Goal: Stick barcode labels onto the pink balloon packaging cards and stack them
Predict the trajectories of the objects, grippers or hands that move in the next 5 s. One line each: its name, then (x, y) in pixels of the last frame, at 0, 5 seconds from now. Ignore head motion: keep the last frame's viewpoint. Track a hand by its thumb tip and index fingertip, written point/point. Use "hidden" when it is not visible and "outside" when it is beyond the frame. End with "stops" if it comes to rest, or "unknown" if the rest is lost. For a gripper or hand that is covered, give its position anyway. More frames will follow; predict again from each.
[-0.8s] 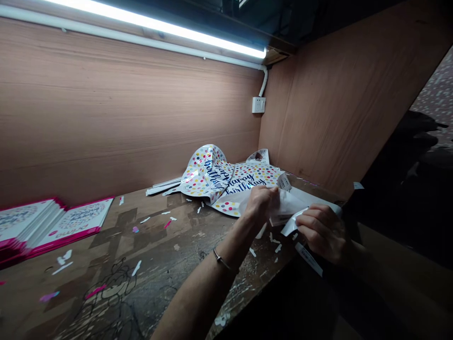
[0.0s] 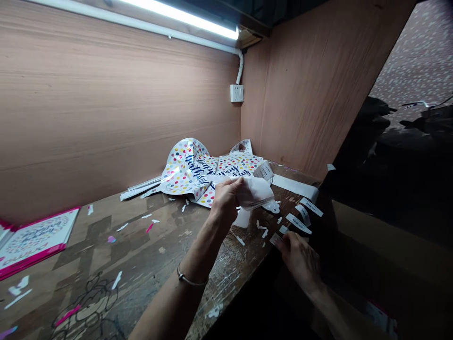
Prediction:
bunch of pink balloon packaging cards: (4, 232) outside
left hand: (245, 178)/(247, 181) outside

